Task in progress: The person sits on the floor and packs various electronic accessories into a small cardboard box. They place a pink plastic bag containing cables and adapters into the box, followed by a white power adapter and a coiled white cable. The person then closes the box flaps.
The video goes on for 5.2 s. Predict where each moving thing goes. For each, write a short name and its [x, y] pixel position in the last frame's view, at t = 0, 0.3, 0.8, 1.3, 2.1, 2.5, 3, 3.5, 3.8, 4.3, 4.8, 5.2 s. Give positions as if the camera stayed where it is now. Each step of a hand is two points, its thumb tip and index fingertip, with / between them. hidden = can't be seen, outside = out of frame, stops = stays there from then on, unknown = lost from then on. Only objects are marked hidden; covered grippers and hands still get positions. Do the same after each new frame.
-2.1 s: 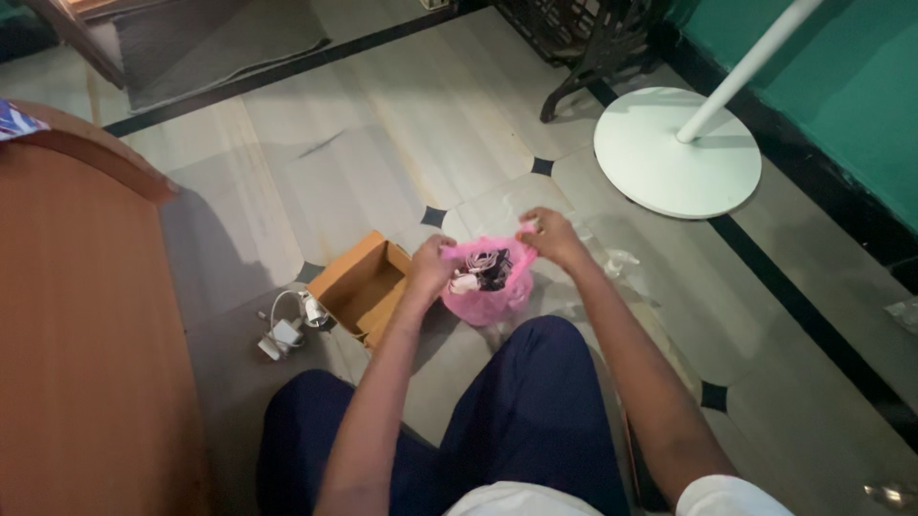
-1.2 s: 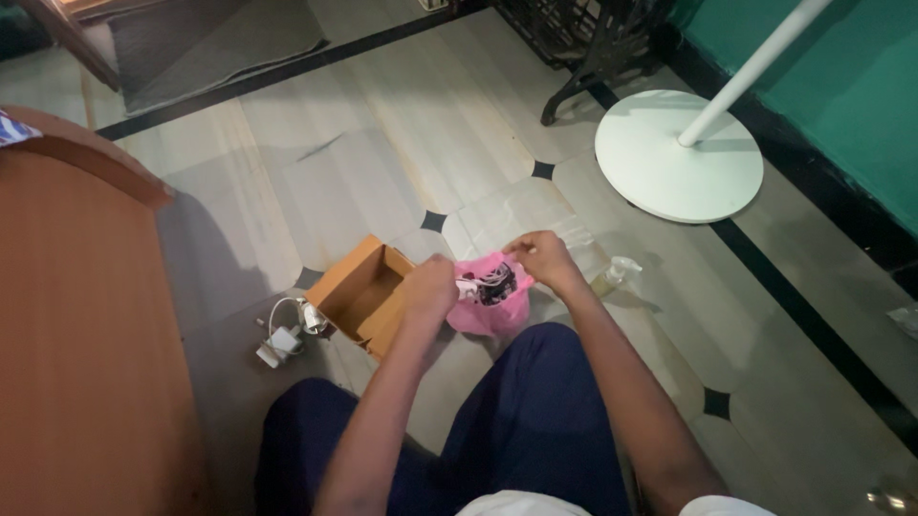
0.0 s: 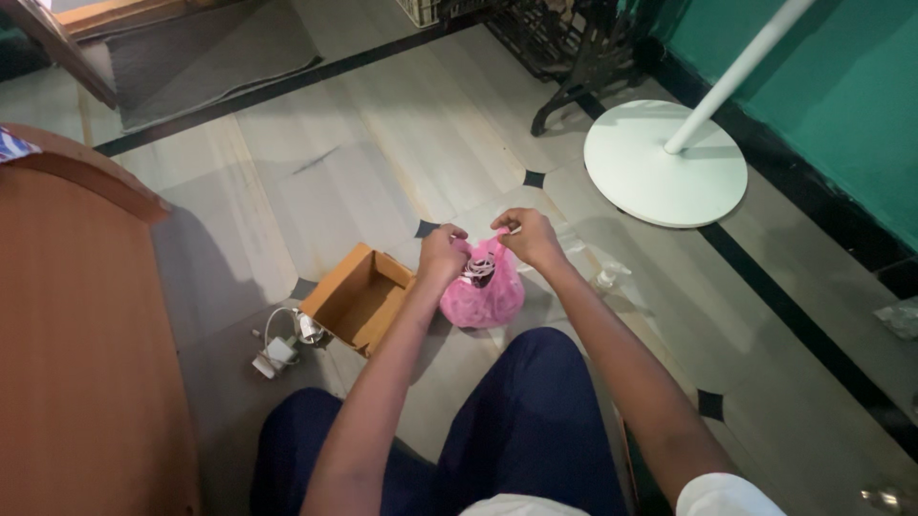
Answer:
left hand: [464, 246]/[464, 234] [466, 211]/[463, 198] [464, 236]/[461, 217] [450, 249]/[451, 226] [435, 253]/[427, 219] [445, 256]/[437, 226] [452, 258]/[440, 226] [453, 258]/[440, 220] [443, 260]/[432, 227] [435, 264]/[434, 234] [445, 280]/[439, 277] [445, 275]/[436, 274]
right hand: [501, 239]/[497, 225] [493, 226]/[485, 209] [498, 229]/[494, 216] [469, 264]/[460, 260] [459, 288]/[459, 276] [470, 290]/[458, 255] [481, 297]/[488, 271] [434, 305]/[429, 297] [482, 272]/[473, 263] [528, 318]/[534, 292] [521, 252]/[532, 240] [506, 284]/[507, 284]

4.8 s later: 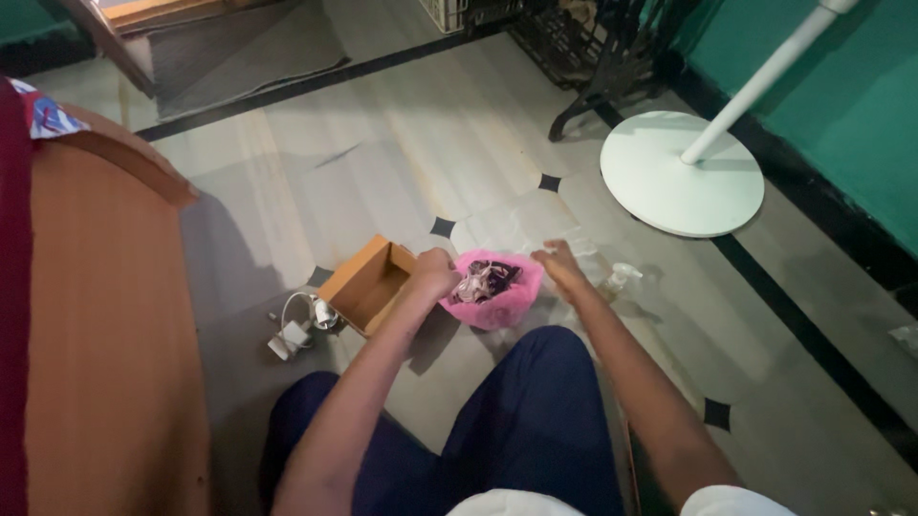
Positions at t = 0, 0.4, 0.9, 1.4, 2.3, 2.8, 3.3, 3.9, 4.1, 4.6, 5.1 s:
pink plastic bag of cables: [492, 290] [492, 289] [499, 284] [491, 292] [469, 297] [479, 297] [479, 298] [484, 301] [489, 300] [497, 290] [491, 306]
left hand: [457, 276]/[451, 273] [458, 271]/[449, 270] [449, 274]/[441, 277] [466, 262]/[460, 258] [458, 264]/[456, 258] [450, 266]/[448, 264] [455, 271]/[452, 267] [428, 271]/[427, 286] [473, 230]/[473, 249] [508, 225]/[510, 249] [484, 270]/[489, 264]
right hand: [533, 254]/[545, 243] [517, 283]/[518, 284] [535, 260]/[543, 255] [520, 246]/[514, 237] [477, 275]/[469, 277] [493, 274]/[494, 267] [499, 324]/[501, 303] [520, 265]/[526, 260] [508, 271]/[523, 271] [513, 234]/[513, 231] [498, 265]/[490, 270]

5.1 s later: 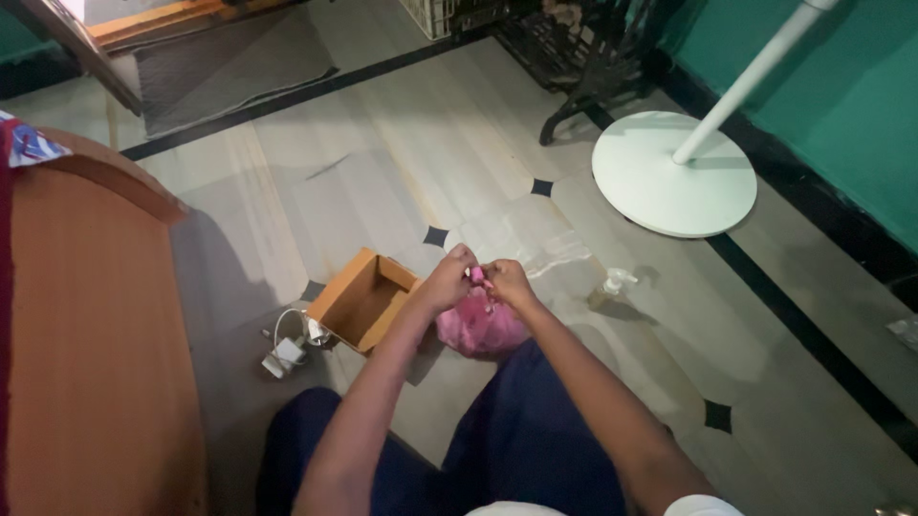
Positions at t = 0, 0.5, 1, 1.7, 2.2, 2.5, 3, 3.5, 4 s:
pink plastic bag of cables: [482, 317] [472, 317] [472, 317] [472, 312] [471, 311] [478, 306] [476, 299] [472, 311] [465, 321]
left hand: [473, 280]/[477, 274] [470, 280]/[466, 283] [464, 267]/[464, 276] [472, 252]/[471, 263] [459, 249]/[454, 255] [446, 252]/[442, 256] [444, 260]/[443, 253] [469, 277]/[465, 268] [471, 275]/[469, 269]
right hand: [487, 274]/[480, 279] [481, 280]/[483, 271] [469, 281]/[475, 274] [486, 264]/[483, 260] [502, 300]/[490, 290] [501, 333]/[476, 322] [495, 351]/[488, 342] [484, 257]/[485, 260] [475, 283]/[467, 276]

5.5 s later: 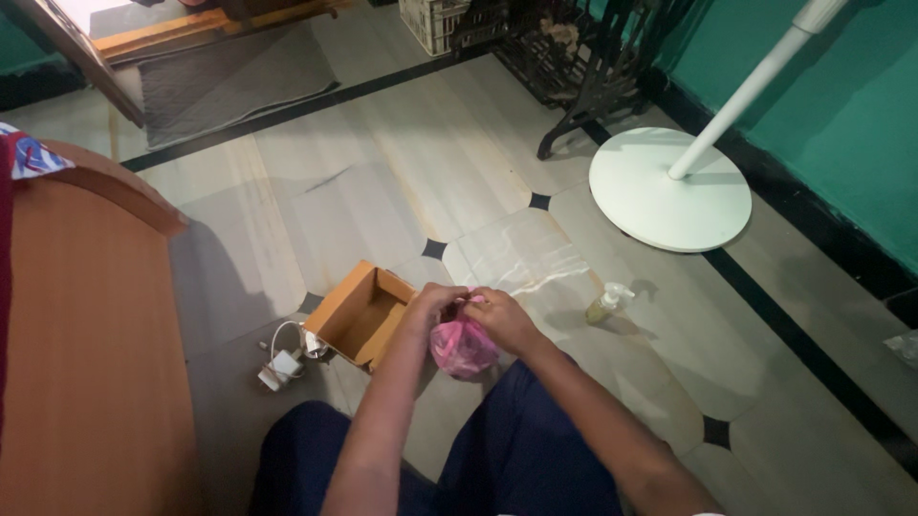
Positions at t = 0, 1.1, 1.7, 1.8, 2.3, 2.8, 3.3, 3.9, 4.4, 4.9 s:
left hand: [467, 290]/[465, 298] [442, 280]/[447, 273] [467, 324]/[464, 320] [470, 320]/[467, 320] [463, 329]/[458, 308] [474, 349]/[469, 313] [459, 321]/[452, 303] [457, 341]/[452, 322] [446, 331]/[445, 318] [451, 332]/[437, 306]
right hand: [472, 316]/[466, 309] [482, 348]/[467, 342] [481, 334]/[471, 305] [481, 343]/[473, 301] [475, 315]/[475, 317] [474, 320]/[472, 313] [460, 338]/[457, 322] [463, 337]/[461, 315] [457, 371]/[446, 315] [453, 343]/[445, 311]

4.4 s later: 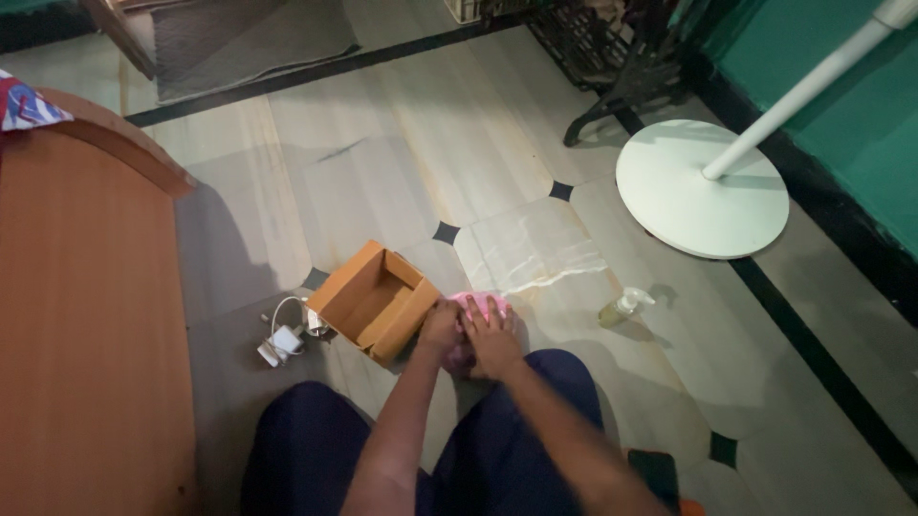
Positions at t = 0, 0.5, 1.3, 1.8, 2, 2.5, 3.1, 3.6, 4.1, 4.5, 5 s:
pink plastic bag of cables: [478, 334] [474, 330] [468, 331] [480, 333] [489, 314] [516, 302] [424, 303] [417, 308] [427, 312] stops
small brown cardboard box: [374, 302] [374, 302] [374, 302] [374, 302] [381, 301] [429, 310] [434, 314] [417, 340] stops
left hand: [462, 322]/[461, 309] [467, 322]/[454, 294] [466, 330]/[461, 312] [459, 326]/[452, 317] [417, 320]/[409, 312] [433, 348]/[439, 342] [432, 345]/[434, 336] [403, 346]/[404, 340] [445, 338]/[422, 283] [436, 326]/[422, 286] [426, 314]/[426, 299]
right hand: [471, 365]/[464, 307] [468, 336]/[463, 302] [476, 335]/[462, 311] [489, 324]/[485, 304] [496, 321]/[495, 296] [525, 313]/[511, 299] [445, 322]/[435, 284] [441, 335]/[422, 294] [439, 336]/[449, 286] [447, 337]/[447, 298] [449, 325]/[437, 299]

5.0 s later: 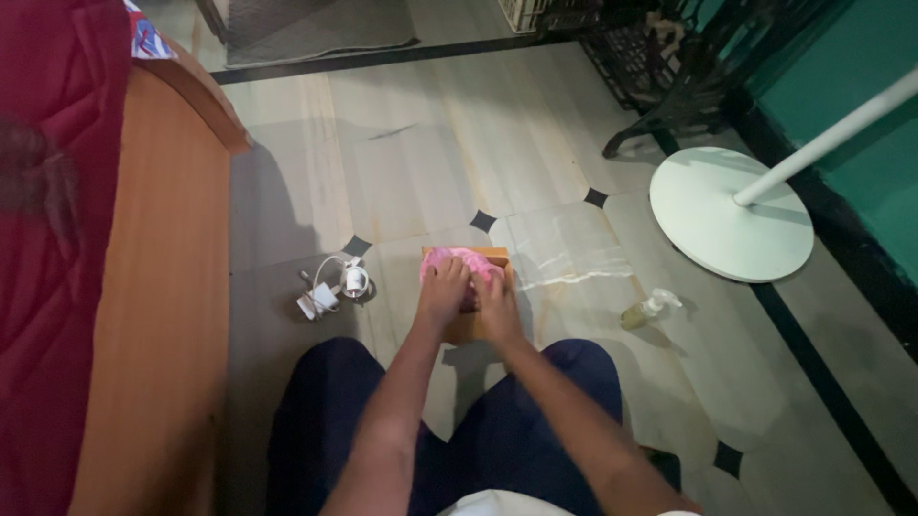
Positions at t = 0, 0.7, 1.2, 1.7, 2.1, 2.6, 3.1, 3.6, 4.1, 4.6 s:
pink plastic bag of cables: [463, 280] [470, 283] [465, 289] [458, 286] [458, 290] [461, 300] [461, 300] [467, 293] stops
left hand: [461, 286]/[462, 272] [462, 273]/[453, 263] [467, 288]/[457, 269] [466, 298]/[447, 274] [462, 293]/[444, 267] [455, 330]/[453, 299] [451, 324]/[450, 313] [463, 285]/[453, 273] [446, 298]/[454, 273] [452, 296]/[455, 282]
right hand: [482, 297]/[475, 271] [479, 295]/[475, 284] [474, 303]/[474, 259] [467, 305]/[459, 272] [463, 299]/[454, 265] [464, 309]/[451, 282] [467, 311]/[449, 279] [480, 284]/[488, 258] [466, 293]/[480, 265] [480, 305]/[474, 286]

